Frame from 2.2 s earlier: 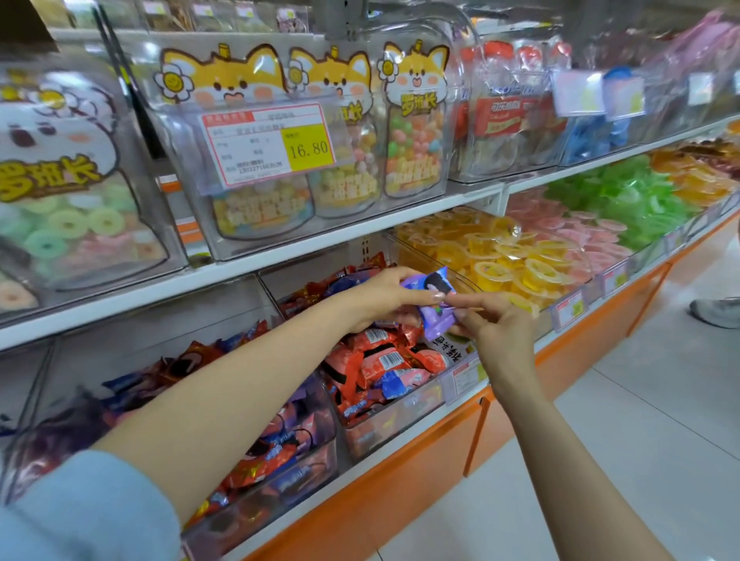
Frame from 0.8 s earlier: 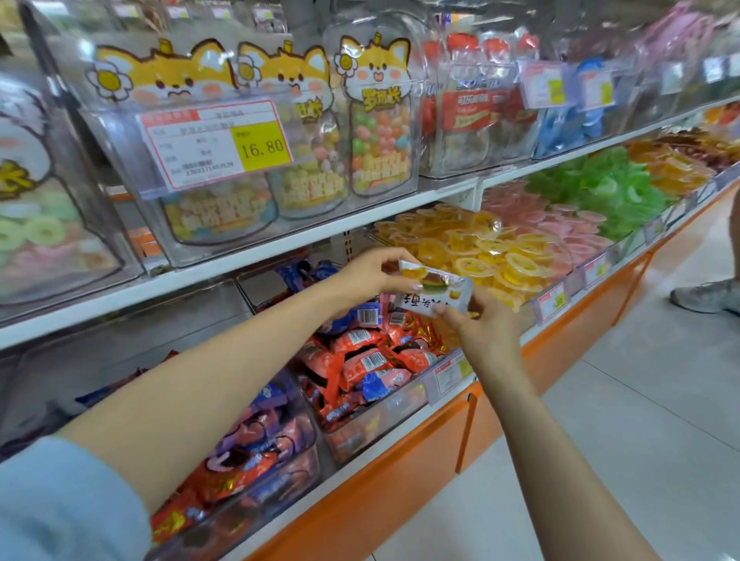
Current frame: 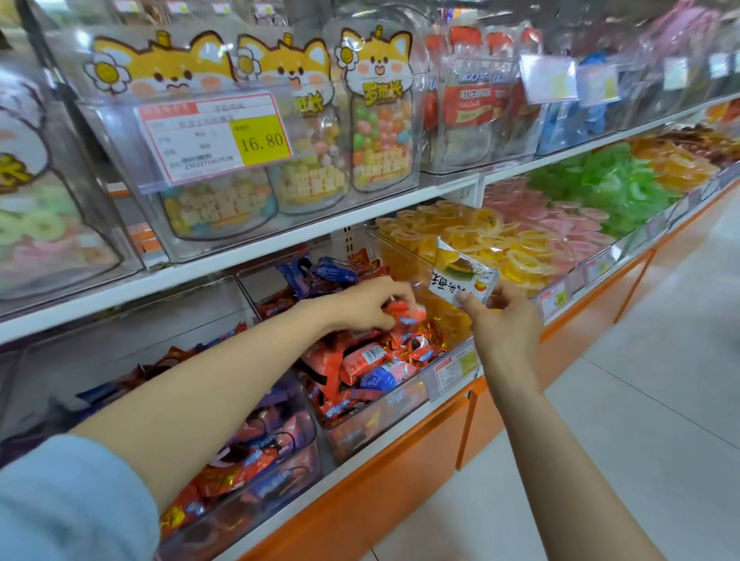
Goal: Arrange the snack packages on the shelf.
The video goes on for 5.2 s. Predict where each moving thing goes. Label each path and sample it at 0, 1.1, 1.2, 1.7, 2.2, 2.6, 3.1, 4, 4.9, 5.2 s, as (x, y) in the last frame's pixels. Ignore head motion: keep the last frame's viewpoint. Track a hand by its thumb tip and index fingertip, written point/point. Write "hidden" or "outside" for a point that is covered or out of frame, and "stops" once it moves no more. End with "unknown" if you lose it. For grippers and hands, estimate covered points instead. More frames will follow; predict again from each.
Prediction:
white and yellow snack packet: (462, 275) (438, 287) (436, 287) (429, 288) (420, 292) (418, 294) (401, 296) outside outside outside
left hand: (391, 322)/(413, 310) (333, 310)/(344, 286) (353, 316)/(359, 297) (303, 347)/(297, 297) (356, 347)/(339, 298) (321, 260)/(323, 254) (281, 282)/(285, 265) outside outside outside
right hand: (457, 286)/(470, 298) (436, 296)/(457, 306) (435, 295)/(457, 305) (432, 298)/(456, 306) (422, 300)/(444, 312) (420, 303)/(431, 309) (408, 303)/(413, 296) (166, 403)/(158, 412) outside outside

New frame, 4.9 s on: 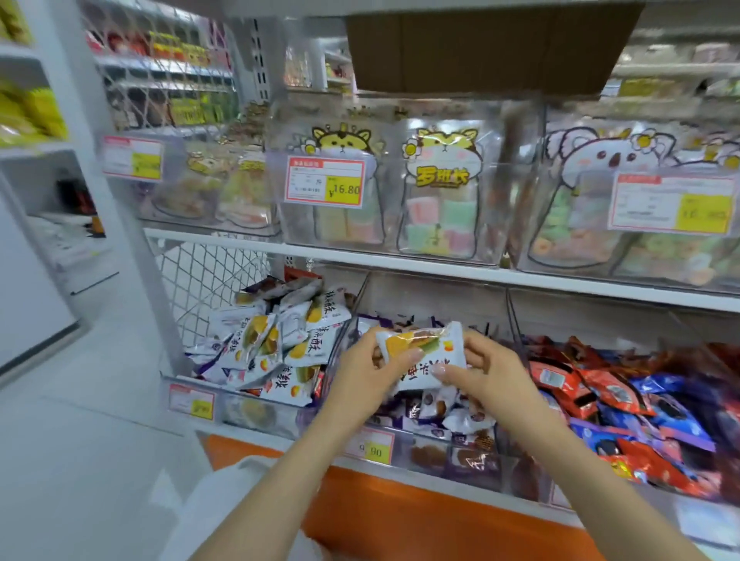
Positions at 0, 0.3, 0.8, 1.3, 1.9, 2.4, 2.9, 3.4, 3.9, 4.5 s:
white and yellow snack packet: (422, 356) (377, 355) (308, 291) (302, 291) hidden hidden hidden hidden hidden hidden
red cookie packet: (301, 275) (301, 275) (301, 275) (301, 275) (295, 270) (264, 316) (204, 309) (200, 316) (208, 317) (294, 334)
purple and white snack packet: (266, 286) (266, 286) (266, 286) (266, 286) (266, 286) (266, 286) (266, 286) (262, 288) (244, 270) (331, 309)
left hand: (420, 348)/(407, 351) (340, 335)/(324, 321) (278, 379)/(268, 320) (269, 355)/(250, 305) (266, 336)/(250, 312) (267, 330)/(251, 297) (192, 317)/(189, 302) (190, 320)/(187, 314) (198, 322)/(195, 303) (298, 347)/(274, 324)
right hand: (434, 365)/(434, 346) (390, 353)/(393, 344) (333, 269)/(347, 283) (320, 273)/(322, 273) (311, 261)/(314, 267) (279, 291)/(277, 291) (261, 273)/(260, 270) (254, 293)/(251, 283) (229, 290)/(222, 259) (269, 355)/(287, 294)

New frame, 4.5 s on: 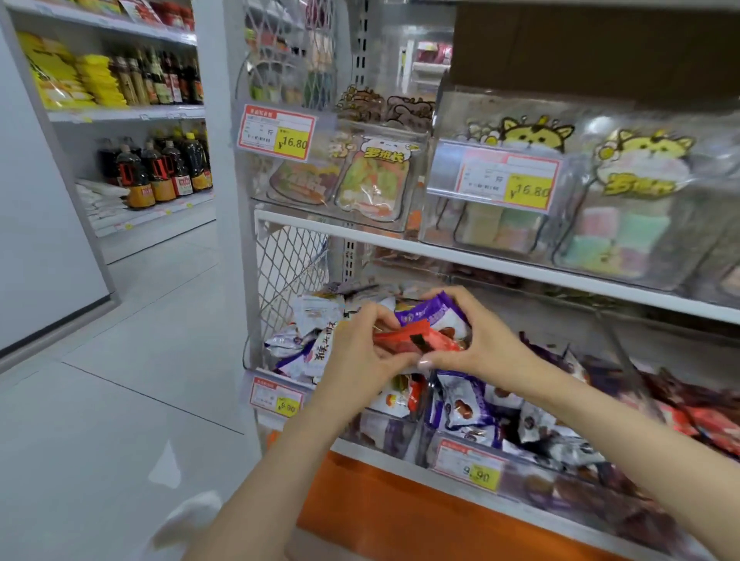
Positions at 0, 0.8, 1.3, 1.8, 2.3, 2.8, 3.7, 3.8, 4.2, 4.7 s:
red cookie packet: (416, 340) (676, 440) hidden hidden hidden hidden hidden hidden hidden hidden
purple and white snack packet: (437, 316) (506, 354) (506, 354) (506, 354) (506, 354) (506, 354) (506, 354) (506, 354) (506, 354) hidden
purple and white snack packet: hidden (300, 359) (300, 359) (300, 359) (300, 359) (300, 359) (312, 355) (310, 355) (279, 348) (319, 339)
left hand: (421, 355)/(401, 328) (494, 354)/(505, 351) (487, 360)/(498, 357) (474, 365)/(484, 360) (352, 323)/(347, 314) (287, 344)/(278, 325) (300, 351)/(300, 343) (294, 340)/(292, 336) (248, 333)/(248, 334) (299, 321)/(295, 320)
right hand: (408, 363)/(417, 297) (677, 478)/(648, 419) (646, 449)/(640, 408) (598, 407)/(583, 391) (490, 398)/(472, 387) (336, 391)/(308, 363) (341, 332)/(329, 307) (338, 334)/(327, 306) (304, 335)/(311, 318) (334, 307)/(327, 307)

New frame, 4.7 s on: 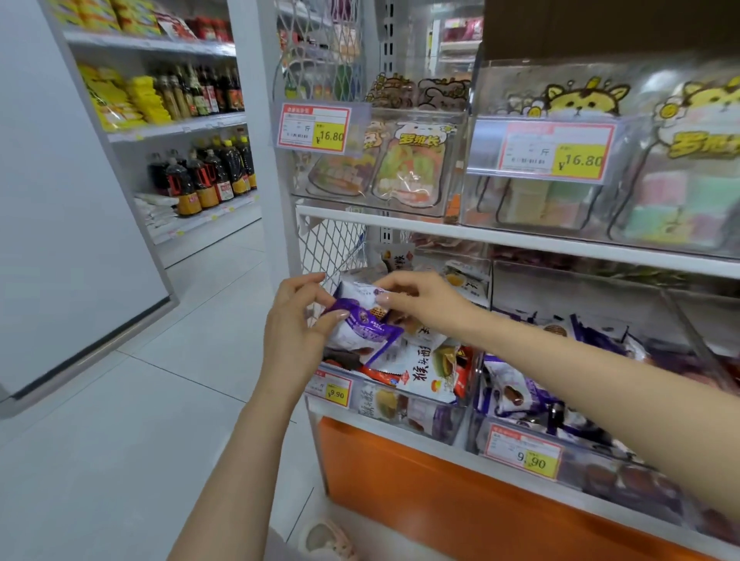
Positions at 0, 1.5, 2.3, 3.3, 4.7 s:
purple and white snack packet: (363, 327) (526, 371) hidden (535, 378) hidden
bunch of red cookie packets: (461, 372) (461, 372) (431, 362) (586, 357) (568, 382)
purple and white snack packet: hidden (434, 403) (434, 403) (434, 403) (447, 393)
left hand: (343, 310)/(339, 309) (435, 366)/(438, 322) (400, 339)/(396, 320) (435, 393)/(445, 365) (450, 392)/(449, 383)
right hand: (375, 295)/(369, 296) (509, 336)/(509, 316) (434, 377)/(429, 329) (562, 381)/(574, 320) (544, 406)/(550, 345)

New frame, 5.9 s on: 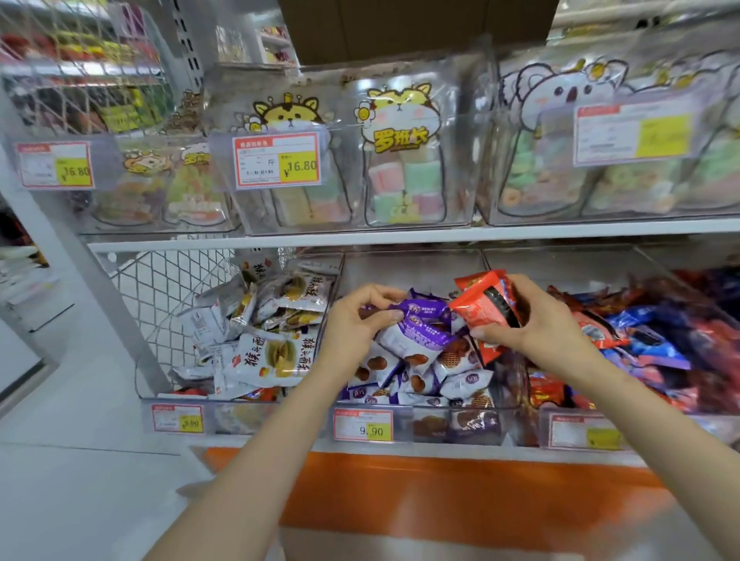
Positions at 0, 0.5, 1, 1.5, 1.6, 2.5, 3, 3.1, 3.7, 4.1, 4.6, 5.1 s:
bunch of red cookie packets: (486, 308) (569, 286) (538, 325) (538, 325) (538, 325) hidden hidden hidden hidden hidden hidden hidden
purple and white snack packet: (417, 327) (439, 333) (437, 347) hidden hidden hidden hidden hidden hidden hidden hidden hidden
left hand: (397, 314)/(388, 316) (427, 345)/(434, 321) (407, 339)/(417, 313) (271, 347)/(267, 320) (258, 376)/(255, 341) (246, 290)/(240, 281) (239, 355)/(215, 338) (253, 382)/(228, 344) (212, 350)/(210, 348) (199, 283)/(198, 284) (298, 353)/(301, 332) (303, 362)/(302, 357)
right hand: (468, 331)/(483, 283) (544, 303)/(570, 278) (523, 338)/(527, 273) (395, 344)/(376, 319) (344, 339)/(327, 321) (296, 284)/(285, 256) (274, 308)/(262, 281) (278, 315)/(265, 298) (302, 324)/(289, 324) (301, 328)/(293, 327) (299, 324)/(275, 272) (302, 320)/(279, 268)

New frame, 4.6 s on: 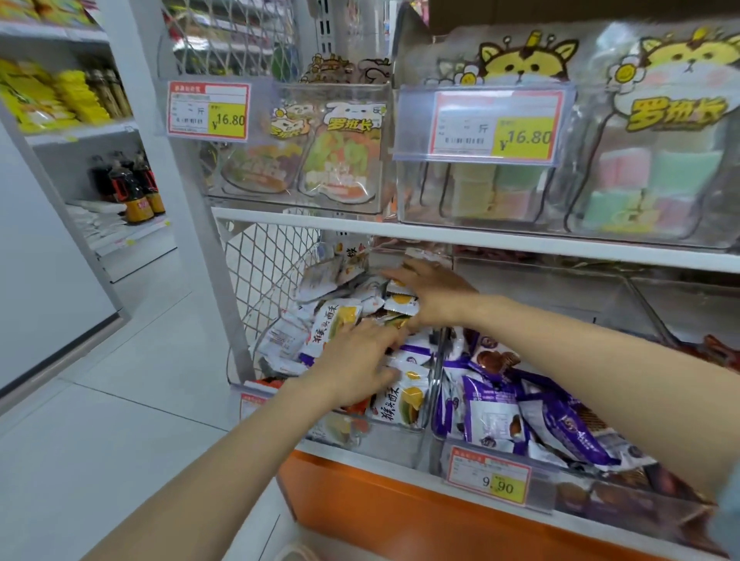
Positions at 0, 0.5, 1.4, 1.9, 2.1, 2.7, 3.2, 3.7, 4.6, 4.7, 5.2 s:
purple and white snack packet: (416, 349) (416, 349) (401, 355) (465, 295) (501, 306) (481, 347) (484, 361) stops
purple and white snack packet: hidden hidden hidden hidden hidden (405, 330) (405, 330) (394, 327) (500, 313) (501, 317) hidden
left hand: (401, 365)/(403, 340) (406, 377)/(400, 368) (399, 342)/(389, 334) (390, 311)/(386, 296) (403, 344)/(417, 343) (379, 332)/(402, 303) (368, 334)/(391, 297) (379, 303)/(399, 274) (393, 327)/(420, 312) (387, 327)/(403, 317) (356, 348)/(359, 296)
right hand: (399, 330)/(378, 266) (402, 325)/(382, 262) (389, 306)/(378, 259) (462, 305)/(464, 267) (500, 316)/(504, 285) (452, 330)/(442, 313) (406, 362)/(392, 351) (422, 367)/(383, 344) (511, 331)/(501, 323) (510, 311)/(498, 295) (388, 343)/(376, 272)

